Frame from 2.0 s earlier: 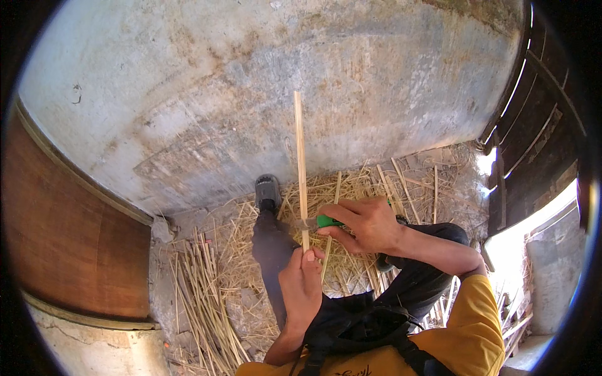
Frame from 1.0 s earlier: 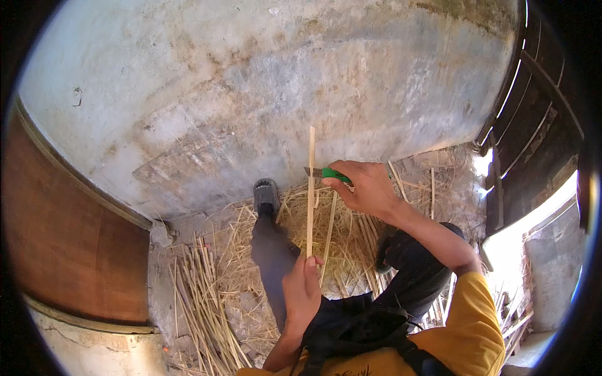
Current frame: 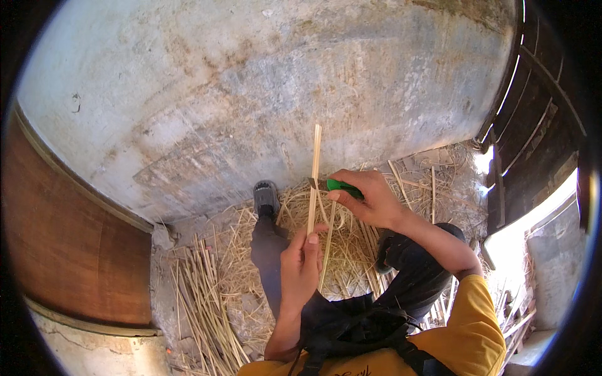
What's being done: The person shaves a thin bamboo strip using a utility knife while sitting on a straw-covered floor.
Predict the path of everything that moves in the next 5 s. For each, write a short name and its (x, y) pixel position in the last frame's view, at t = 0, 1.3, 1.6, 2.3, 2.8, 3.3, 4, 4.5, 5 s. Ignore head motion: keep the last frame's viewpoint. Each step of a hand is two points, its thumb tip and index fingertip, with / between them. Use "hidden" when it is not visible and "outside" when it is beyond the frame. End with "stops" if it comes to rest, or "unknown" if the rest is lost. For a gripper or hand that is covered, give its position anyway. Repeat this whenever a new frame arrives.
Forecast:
thin bamboo strip: (312, 205) (310, 228) (316, 241) (325, 234) (309, 209) (306, 205) (305, 205) (316, 225) (305, 235)
green utility knife: (340, 186) (334, 170) (352, 145) (354, 176) (342, 202) (331, 224) (329, 219) (347, 166) (366, 154)
left hand: (313, 235)/(326, 228) (312, 249)/(317, 250) (313, 258)/(324, 264) (321, 255)/(335, 259) (309, 252)/(318, 256) (307, 252)/(316, 255) (307, 252)/(313, 257) (316, 266)/(318, 270) (302, 261)/(318, 267)
right hand: (331, 198)/(332, 187) (330, 176)/(335, 168) (348, 148)/(351, 146) (329, 190)/(322, 185) (335, 211)/(335, 194) (327, 238)/(326, 215) (325, 226)/(328, 207) (353, 157)/(356, 149) (350, 167)/(346, 163)

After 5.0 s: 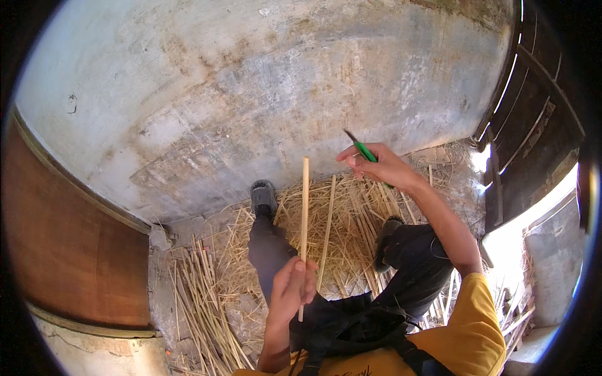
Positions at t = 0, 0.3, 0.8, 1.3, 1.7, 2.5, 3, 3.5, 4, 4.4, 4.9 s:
thin bamboo strip: (304, 235) (320, 220) (297, 213) (293, 222) (339, 185) (368, 132) (337, 140) (323, 134) (317, 142) (313, 146) (322, 159)
green utility knife: (365, 152) (359, 153) (408, 230) (463, 249) (492, 204) (409, 130) (372, 138) (346, 172) (329, 188) (327, 186) (345, 147)
left hand: (302, 261)/(317, 266) (312, 255)/(326, 256) (300, 248)/(310, 244) (293, 257)/(303, 252) (331, 237)/(341, 231) (345, 198)/(350, 182) (331, 203)/(339, 192) (313, 192)/(321, 188) (311, 200)/(310, 211) (307, 202)/(306, 204) (315, 207)/(314, 208)
right hand: (349, 166)/(345, 162) (329, 174)/(321, 162) (395, 233)/(374, 229) (459, 241)/(445, 227) (485, 192)/(472, 177) (356, 146)/(357, 132) (335, 155)/(335, 140) (340, 180)/(339, 163) (330, 198)/(323, 178) (326, 197)/(321, 176) (339, 153)/(340, 139)

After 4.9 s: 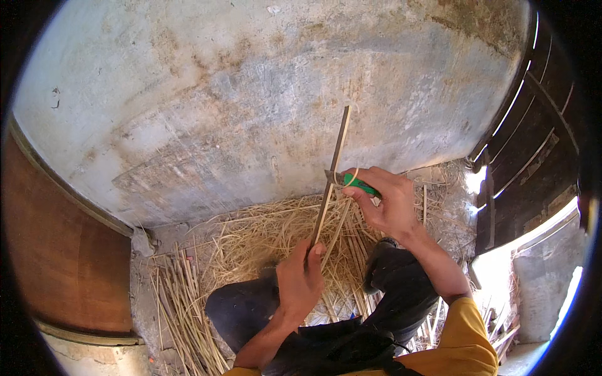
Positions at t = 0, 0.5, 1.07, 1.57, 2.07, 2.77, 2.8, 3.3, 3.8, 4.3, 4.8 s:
thin bamboo strip: (327, 193) (350, 202) (338, 200) (344, 197) (322, 177) (320, 174) (321, 174) (319, 176) (321, 183) (320, 190) (319, 203)
green utility knife: (357, 183) (409, 125) (376, 178) (383, 180) (355, 202) (333, 230) (333, 230) (334, 225) (343, 202) (346, 183) (361, 140)
left hand: (318, 247)/(315, 247) (328, 256)/(328, 255) (328, 247)/(335, 243) (322, 246)/(336, 246) (309, 242)/(325, 241) (311, 244)/(317, 253) (311, 244)/(317, 253) (311, 247)/(312, 251) (313, 249)/(314, 251) (312, 251)/(310, 256) (310, 256)/(309, 260)
right hand: (349, 190)/(351, 174) (398, 125)/(399, 124) (345, 184)/(342, 176) (351, 186)/(348, 178) (344, 213)/(345, 196) (330, 240)/(330, 221) (330, 240)/(330, 221) (330, 234)/(331, 216) (337, 211)/(340, 195) (341, 190)/(345, 176) (354, 144)/(360, 138)

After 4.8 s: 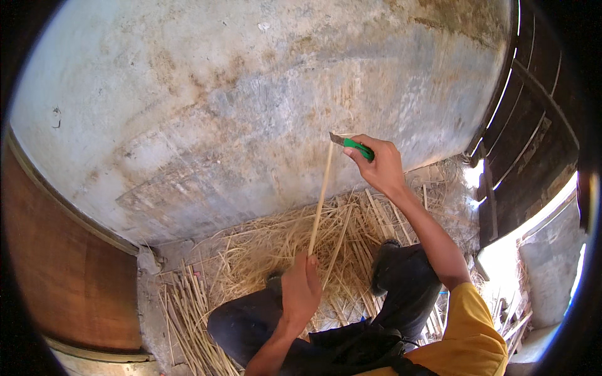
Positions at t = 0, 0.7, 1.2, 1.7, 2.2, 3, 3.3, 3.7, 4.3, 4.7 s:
thin bamboo strip: (319, 209) (323, 201) (332, 202) (329, 213) (326, 215) (335, 202) (314, 185) (309, 179) (314, 182) (316, 185)
green utility knife: (355, 146) (373, 141) (392, 128) (384, 146) (378, 160) (412, 148) (349, 201) (329, 230) (336, 219) (338, 210)
left hand: (314, 260)/(313, 263) (308, 252)/(317, 261) (312, 255)/(316, 260) (318, 254)/(322, 251) (316, 254)/(322, 256) (311, 258)/(317, 261) (303, 253)/(315, 259) (307, 251)/(317, 259) (310, 250)/(318, 259) (313, 249)/(318, 260)
right hand: (348, 150)/(354, 144) (351, 140)/(348, 133) (362, 124)/(362, 124) (351, 151)/(352, 148) (356, 161)/(351, 155) (384, 141)/(383, 130) (343, 210)/(344, 190) (329, 241)/(327, 222) (333, 229)/(331, 212) (338, 217)/(336, 200)

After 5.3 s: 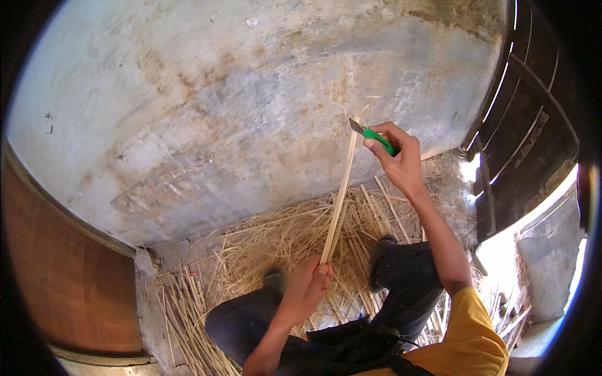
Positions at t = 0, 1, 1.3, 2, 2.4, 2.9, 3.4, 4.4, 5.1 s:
thin bamboo strip: (337, 209) (316, 193) (307, 185) (303, 186) (302, 187) (306, 190) (338, 204) (338, 204) (315, 221)
green utility knife: (375, 138) (362, 176) (326, 231) (323, 230) (321, 228) (331, 200) (381, 125) (377, 163) (357, 188)
left hand: (324, 264)/(326, 273) (315, 255)/(319, 255) (309, 251)/(315, 255) (305, 253)/(308, 252) (305, 252)/(306, 252) (307, 254)/(306, 254) (322, 264)/(319, 264) (325, 257)/(330, 257) (312, 252)/(310, 243)
right hand: (367, 142)/(371, 134) (341, 182)/(339, 174) (323, 242)/(323, 222) (319, 243)/(321, 224) (316, 239)/(320, 223) (327, 208)/(330, 195) (372, 128)/(376, 127) (349, 165)/(342, 159) (332, 193)/(324, 188)

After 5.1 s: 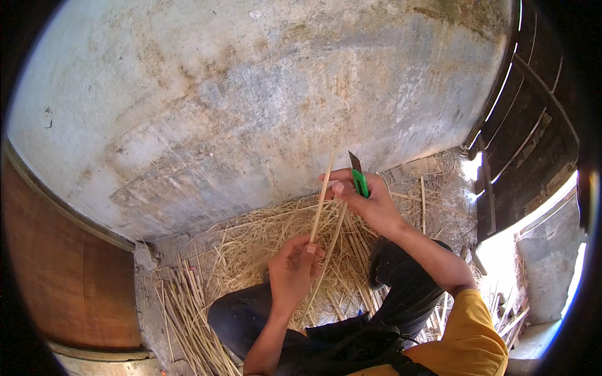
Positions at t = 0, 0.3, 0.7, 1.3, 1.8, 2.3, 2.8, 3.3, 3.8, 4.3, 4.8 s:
thin bamboo strip: (317, 216) (309, 212) (304, 212) (320, 223) (315, 215) (300, 212) (301, 212) (313, 227) (319, 222) (330, 222) (327, 219)
green utility knife: (360, 182) (331, 213) (326, 222) (356, 167) (339, 201) (322, 230) (322, 226) (343, 173) (381, 154) (385, 163) (384, 157)
left hand: (313, 248)/(312, 238) (307, 245)/(306, 239) (305, 244)/(305, 241) (318, 250)/(315, 249) (313, 246)/(308, 243) (303, 245)/(302, 247) (301, 247)/(301, 248) (311, 253)/(308, 254) (316, 248)/(309, 250) (324, 250)/(316, 250) (321, 249)/(318, 252)
right hand: (335, 187)/(326, 183) (327, 222)/(327, 204) (320, 233)/(323, 215) (348, 174)/(353, 161) (333, 211)/(336, 197) (319, 242)/(321, 225) (317, 236)/(321, 222) (338, 181)/(341, 172) (359, 160)/(355, 149) (351, 167)/(353, 166) (366, 159)/(368, 157)

